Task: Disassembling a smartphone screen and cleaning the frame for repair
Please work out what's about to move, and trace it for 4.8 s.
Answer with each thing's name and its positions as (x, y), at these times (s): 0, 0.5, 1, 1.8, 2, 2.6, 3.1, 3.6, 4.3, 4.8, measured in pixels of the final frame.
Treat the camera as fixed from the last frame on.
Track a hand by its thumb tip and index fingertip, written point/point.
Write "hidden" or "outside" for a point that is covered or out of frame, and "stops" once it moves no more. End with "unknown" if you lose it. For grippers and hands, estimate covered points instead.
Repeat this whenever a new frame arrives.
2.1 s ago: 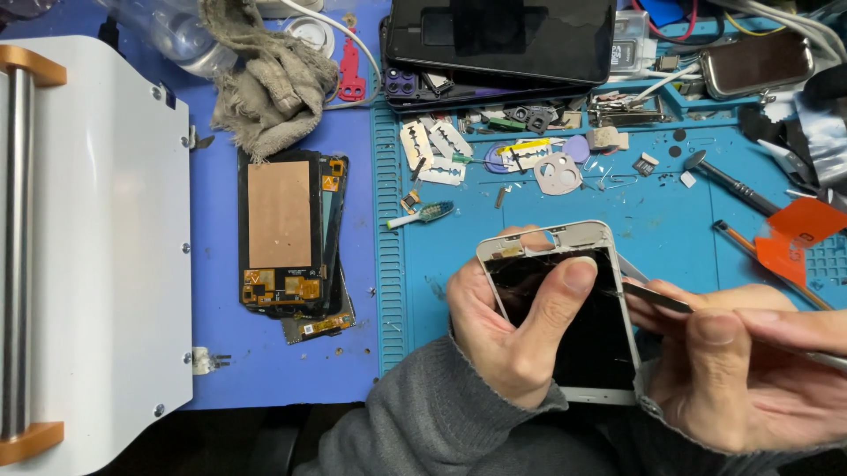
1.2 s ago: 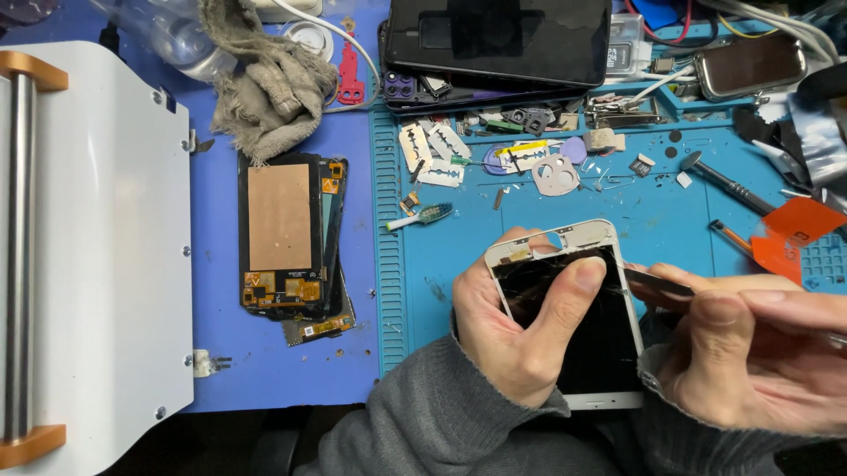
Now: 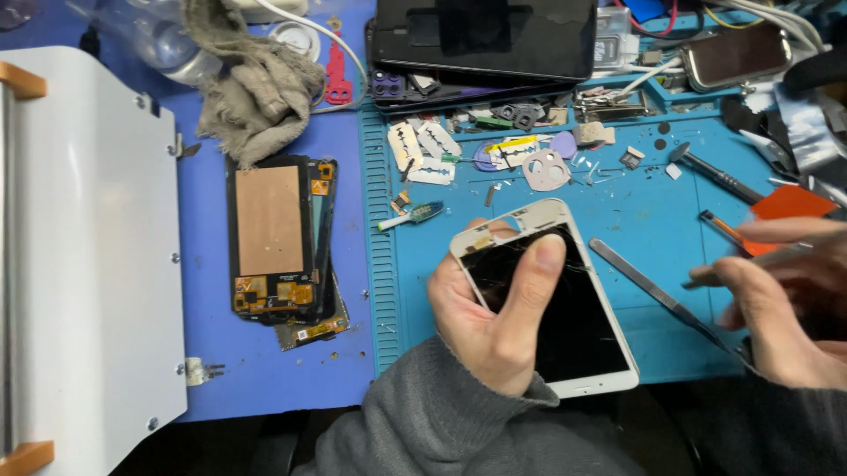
cracked phone screen: (553, 307) (552, 309) (554, 311) (541, 311) (540, 312) (534, 309) (530, 307) (529, 304) (533, 305) (533, 311)
white plastic phone bezel frame: (545, 297) (543, 298) (546, 301) (534, 301) (535, 302) (527, 299) (524, 298) (524, 295) (526, 298) (527, 304)
double-ended metal pry spatula: (781, 258) (728, 263) stops
steel scalpel: (668, 303) (683, 290) (665, 303) (746, 291) (745, 281) (714, 342) (690, 370) (678, 372) (684, 373) (706, 363)
left hand: (549, 244)/(546, 255) (535, 247)/(532, 232) (534, 236)/(535, 226) (531, 239)/(534, 228) (533, 241)/(531, 244) (531, 244)/(522, 262) (531, 246)/(513, 264) (531, 246)/(512, 263) (539, 257)/(517, 277) (541, 263)/(522, 271)
right hand: (746, 259)/(713, 256) (678, 314)/(684, 275) (681, 306)/(681, 302) (689, 243)/(724, 241) (674, 236)/(722, 236) (648, 240)/(654, 279) (618, 271)/(636, 308) (615, 290)/(629, 297) (633, 283)/(650, 325) (649, 262)/(633, 288)

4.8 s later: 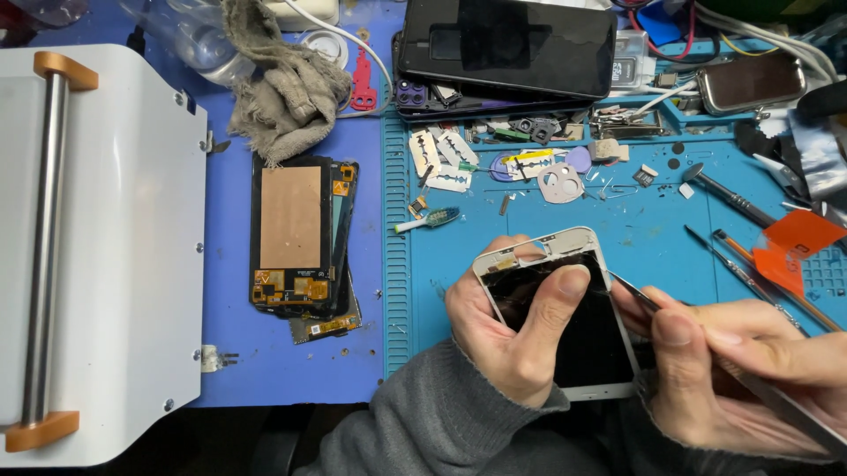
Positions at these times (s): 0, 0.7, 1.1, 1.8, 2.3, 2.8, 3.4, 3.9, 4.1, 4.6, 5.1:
cracked phone screen: (564, 317) (562, 323) (567, 321) (571, 318) (570, 314) (576, 324) (579, 324) (592, 320) (594, 323) (585, 321) (571, 318)
white plastic phone bezel frame: (559, 311) (558, 314) (563, 313) (565, 310) (566, 307) (571, 317) (572, 316) (585, 311) (587, 312) (579, 312) (566, 311)
double-ended metal pry spatula: (754, 287) (754, 287) (754, 287) (754, 287) (754, 287) (754, 287) (754, 287) (754, 287) outside (813, 275) (828, 281)
steel scalpel: (741, 374) (741, 369) (746, 366) (683, 340) hidden hidden (691, 324) stops
orange plastic film: (795, 246) (795, 246) (795, 246) (795, 246) (795, 246) (795, 246) (795, 246) (795, 246) outside (842, 274) (819, 273)
thin orange-handled tool: (778, 282) (778, 282) (778, 282) (778, 282) (778, 282) (778, 282) (778, 282) (778, 282) (778, 282) (832, 232) (797, 227)
dark grey precision screwdriver: (735, 197) (735, 197) (735, 197) (735, 197) (735, 197) (735, 197) (735, 197) (735, 197) (735, 197) (769, 186) (758, 182)
left hand: (577, 270)/(554, 280) (570, 257)/(552, 288) (578, 259)/(560, 282) (576, 261)/(555, 284) (589, 269)/(564, 287) (587, 266)/(563, 289) (580, 261)/(575, 277) (589, 257)/(584, 246) (589, 261)/(581, 259) (585, 259)/(577, 254) (576, 258)/(575, 270)
right hand: (678, 281)/(660, 306) (670, 331)/(655, 287) (714, 386)/(679, 314) (717, 383)/(700, 334) (614, 268)/(619, 245) (625, 281)/(628, 289) (666, 304)/(702, 290) (797, 298)/(825, 275) (791, 293)/(810, 266) (788, 269)/(796, 265) (825, 305)/(802, 265)

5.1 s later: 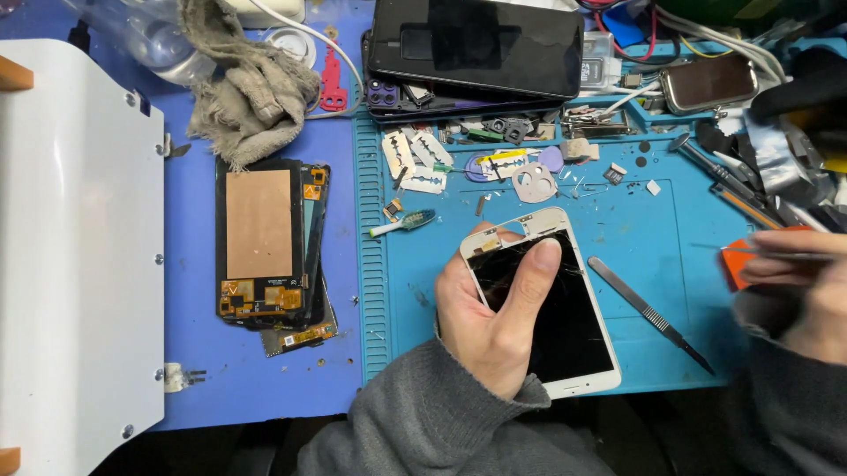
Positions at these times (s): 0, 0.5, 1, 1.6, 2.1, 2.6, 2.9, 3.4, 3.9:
cracked phone screen: (545, 308) (542, 309) (542, 310) (540, 306) (540, 304) (566, 322) (583, 323) (585, 326) (578, 307)
white plastic phone bezel frame: (540, 301) (536, 302) (537, 304) (536, 299) (538, 294) (550, 298) (572, 306) (576, 308) (555, 289)
double-ended metal pry spatula: (787, 255) (790, 332) (720, 317) (719, 312) (715, 342) (819, 269) (766, 306) (718, 244) (736, 244)
left hand: (547, 246)/(548, 258) (546, 247)/(534, 273) (553, 252)/(533, 276) (556, 252)/(534, 277) (565, 267)/(549, 271) (591, 282)/(574, 292) (574, 260)/(556, 281) (573, 264)/(552, 279) (576, 253)/(561, 252)
right hand: (783, 278)/(762, 240) (793, 334)/(780, 301) (674, 258)/(648, 273) (673, 255)/(649, 269) (670, 276)/(659, 296) (798, 325)/(784, 304) (761, 281)/(752, 285) (755, 274)/(737, 234) (620, 338)/(634, 305)

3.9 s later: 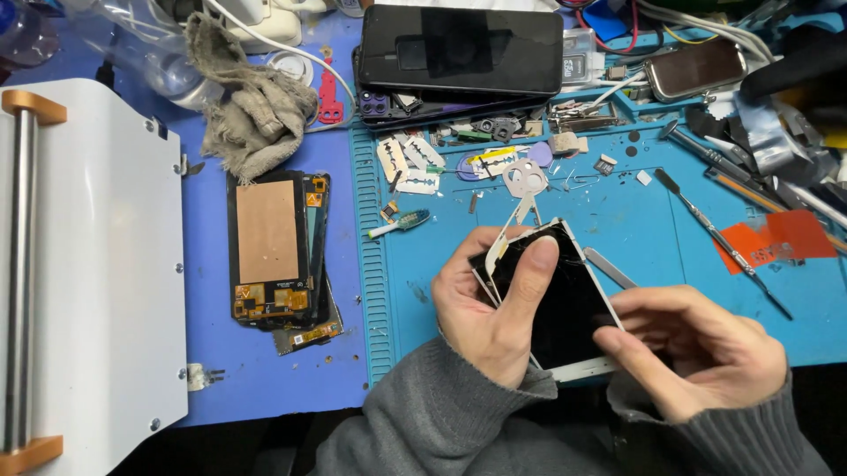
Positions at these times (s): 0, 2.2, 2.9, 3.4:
cracked phone screen: (556, 301) (647, 289) (500, 268) (513, 259)
white plastic phone bezel frame: (532, 284) (428, 316) stops
left hand: (544, 249)/(534, 249) (487, 445)/(449, 375) (505, 304)/(459, 232) (499, 330)/(355, 191)
right hand: (603, 332)/(615, 300) (717, 285)/(694, 256) (538, 333)/(508, 207) (557, 305)/(543, 133)

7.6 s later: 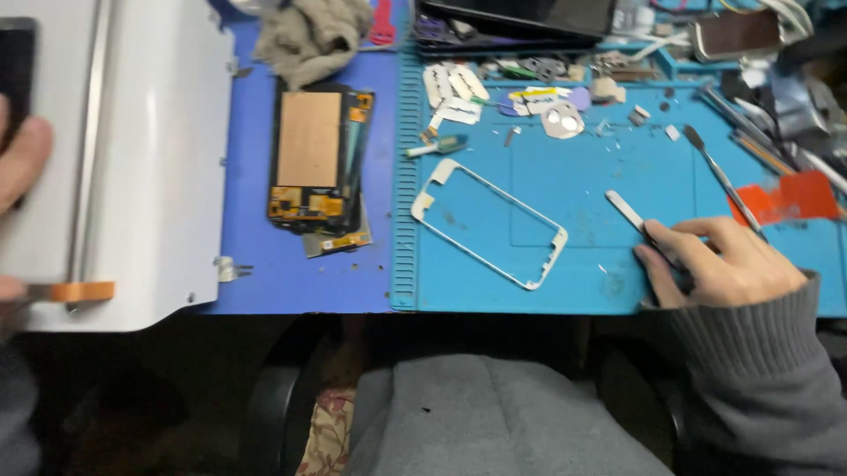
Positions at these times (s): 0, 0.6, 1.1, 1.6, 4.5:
white plastic phone bezel frame: (490, 225) (490, 225) (494, 233) (506, 234) (497, 218)
steel scalpel: (651, 238) (755, 197) (819, 163) (763, 158) (763, 158)
grey cleaning rag: (312, 34) (312, 34) (312, 34) (312, 34) outside
right hand: (638, 242)/(655, 221) (767, 272)/(755, 201) (781, 163)/(775, 163) (773, 204)/(786, 157) (780, 260)/(766, 240)

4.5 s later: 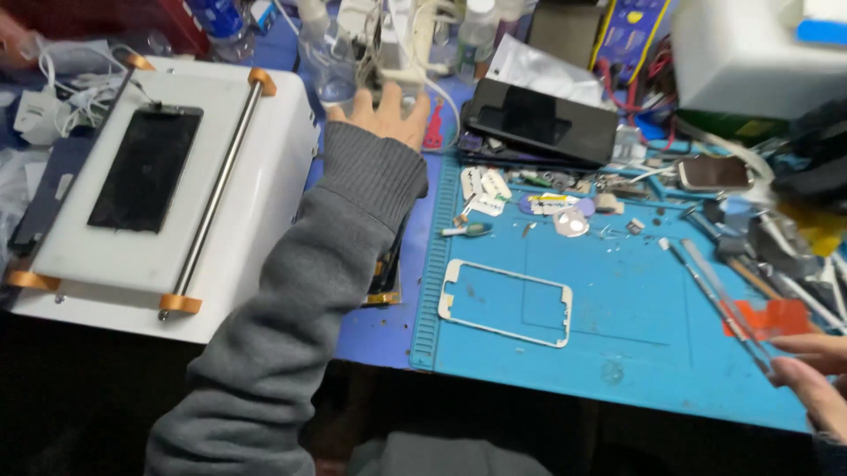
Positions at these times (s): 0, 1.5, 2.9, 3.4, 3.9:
white plastic phone bezel frame: (506, 303) (506, 303) (556, 341) (563, 367) (562, 374)
grey cleaning rag: (377, 119) (685, 443) (748, 342) (789, 377) (715, 362)
left hand: (402, 158)/(419, 89) outside (606, 391)/(586, 332) (622, 426)/(570, 388) (616, 436)/(568, 404)
right hand: (787, 360)/(771, 339) (700, 438)/(704, 419) (756, 377)/(728, 337) (788, 396)/(754, 358) (726, 401)/(682, 363)

